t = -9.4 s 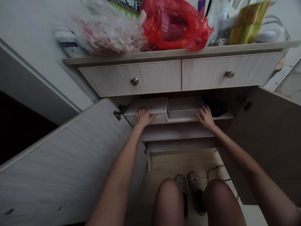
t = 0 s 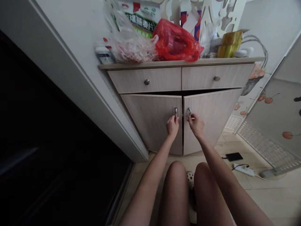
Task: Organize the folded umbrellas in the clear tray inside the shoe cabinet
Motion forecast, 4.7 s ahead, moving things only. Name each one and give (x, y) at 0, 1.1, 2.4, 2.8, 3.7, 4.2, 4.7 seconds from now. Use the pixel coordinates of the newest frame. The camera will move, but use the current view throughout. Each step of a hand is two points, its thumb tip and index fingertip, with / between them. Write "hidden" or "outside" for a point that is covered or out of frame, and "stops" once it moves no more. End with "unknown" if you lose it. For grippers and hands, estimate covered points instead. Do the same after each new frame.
light wood cabinet door: (158, 121) (156, 117) (156, 120) (156, 121) (152, 127) stops
left hand: (177, 118)/(178, 118) (178, 111)/(179, 111) (178, 111)/(178, 111) (175, 117)/(176, 119) (166, 131)/(168, 133) stops
right hand: (189, 116)/(189, 117) (184, 108)/(186, 108) (186, 111)/(186, 111) (188, 113)/(187, 114) (194, 121)/(193, 123) stops

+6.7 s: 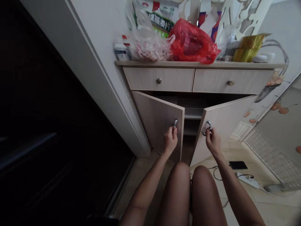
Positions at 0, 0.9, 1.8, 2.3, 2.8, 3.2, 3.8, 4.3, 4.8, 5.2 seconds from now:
light wood cabinet door: (160, 124) (164, 118) (163, 119) (163, 119) (163, 119) (163, 117) (144, 136) (120, 143) (112, 136) (112, 136)
light wood cabinet door: (221, 127) (216, 121) (218, 124) (218, 124) (216, 123) (215, 122) (240, 139) (255, 143) (271, 146) (271, 146)
left hand: (175, 129)/(176, 132) (185, 113)/(185, 114) (183, 114)/(181, 125) (182, 97)/(186, 112) (185, 105)/(183, 110) (186, 111)/(187, 113) (139, 147)/(139, 148) (82, 161)/(98, 152) (161, 136)/(160, 128) (183, 109)/(184, 108)
right hand: (207, 130)/(206, 133) (195, 113)/(193, 115) (204, 114)/(202, 123) unknown

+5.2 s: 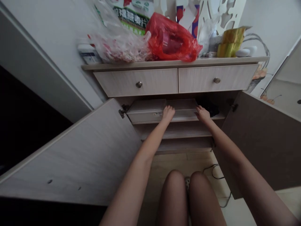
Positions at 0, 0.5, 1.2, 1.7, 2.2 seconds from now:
clear plastic tray: (183, 109) (186, 111) (185, 171) (186, 168) (187, 165)
navy folded umbrella: (208, 107) (208, 107) (208, 107) (205, 108) (200, 111)
left hand: (173, 112)/(174, 111) (172, 117)/(173, 117) (155, 175)/(161, 165) unknown
right hand: (195, 112)/(195, 109) (203, 116)/(202, 116) (216, 185)/(212, 182) (198, 115)/(201, 112) (207, 115)/(207, 112)

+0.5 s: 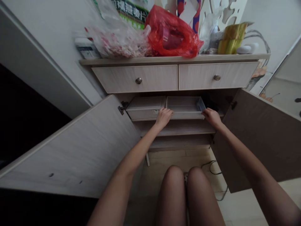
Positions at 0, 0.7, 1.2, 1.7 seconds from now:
clear plastic tray: (185, 108) (184, 166) (185, 163) (186, 161)
navy folded umbrella: (209, 105) (209, 105) (204, 105) (200, 108)
left hand: (172, 115)/(173, 115) (155, 170)/(160, 161) unknown
right hand: (202, 113)/(202, 114) (214, 179)/(210, 177) (198, 112)/(200, 110) (206, 113)/(207, 110)

